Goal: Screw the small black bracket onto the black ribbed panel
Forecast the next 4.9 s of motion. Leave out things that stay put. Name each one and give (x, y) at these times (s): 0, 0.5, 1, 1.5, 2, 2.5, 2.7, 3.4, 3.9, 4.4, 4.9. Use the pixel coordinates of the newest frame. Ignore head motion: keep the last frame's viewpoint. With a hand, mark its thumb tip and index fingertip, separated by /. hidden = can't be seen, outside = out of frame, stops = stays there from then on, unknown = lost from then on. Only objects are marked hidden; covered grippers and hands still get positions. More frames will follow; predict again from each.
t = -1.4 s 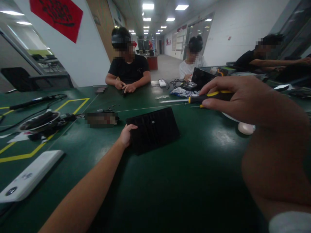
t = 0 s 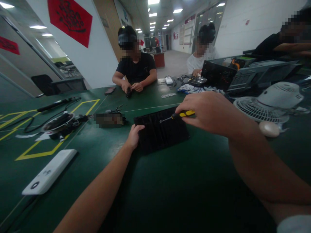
yellow and black screwdriver: (180, 115) (180, 114) (179, 117) (180, 115) (179, 117) (179, 116) (178, 115) (184, 108) (181, 111) (180, 113) (180, 115)
left hand: (144, 126)/(142, 125) (149, 131)/(144, 127) (151, 131)/(148, 128) (150, 132)/(148, 128) stops
right hand: (183, 116)/(177, 114) (183, 115)/(177, 114) (183, 118)/(177, 118) (184, 116)/(179, 116) (182, 117)/(179, 115) (183, 118)/(181, 117) (182, 115)/(183, 114) (190, 112)/(189, 109) (186, 113)/(180, 110) (184, 114)/(179, 110) (184, 115)/(181, 112)

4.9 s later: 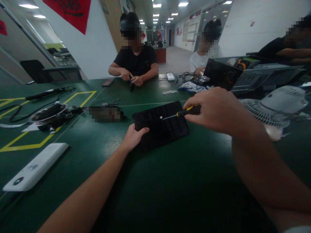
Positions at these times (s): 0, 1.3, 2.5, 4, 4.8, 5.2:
right hand: (188, 113)/(184, 110) (187, 109)/(180, 111) (189, 107)/(182, 109) (187, 112)/(186, 113) (188, 107)/(179, 111) (187, 107)/(179, 112)

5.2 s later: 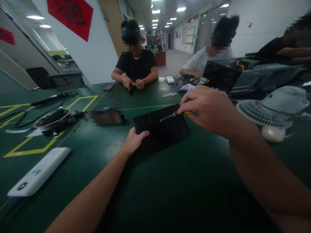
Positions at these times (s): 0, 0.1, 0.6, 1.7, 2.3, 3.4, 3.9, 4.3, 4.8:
right hand: (186, 110)/(179, 115) (186, 109)/(179, 116) (186, 116)/(181, 114) (185, 116)/(180, 114) (186, 116)/(184, 113) (187, 112)/(179, 114) (186, 110)/(178, 115) (185, 117)/(179, 115) (188, 112)/(184, 111)

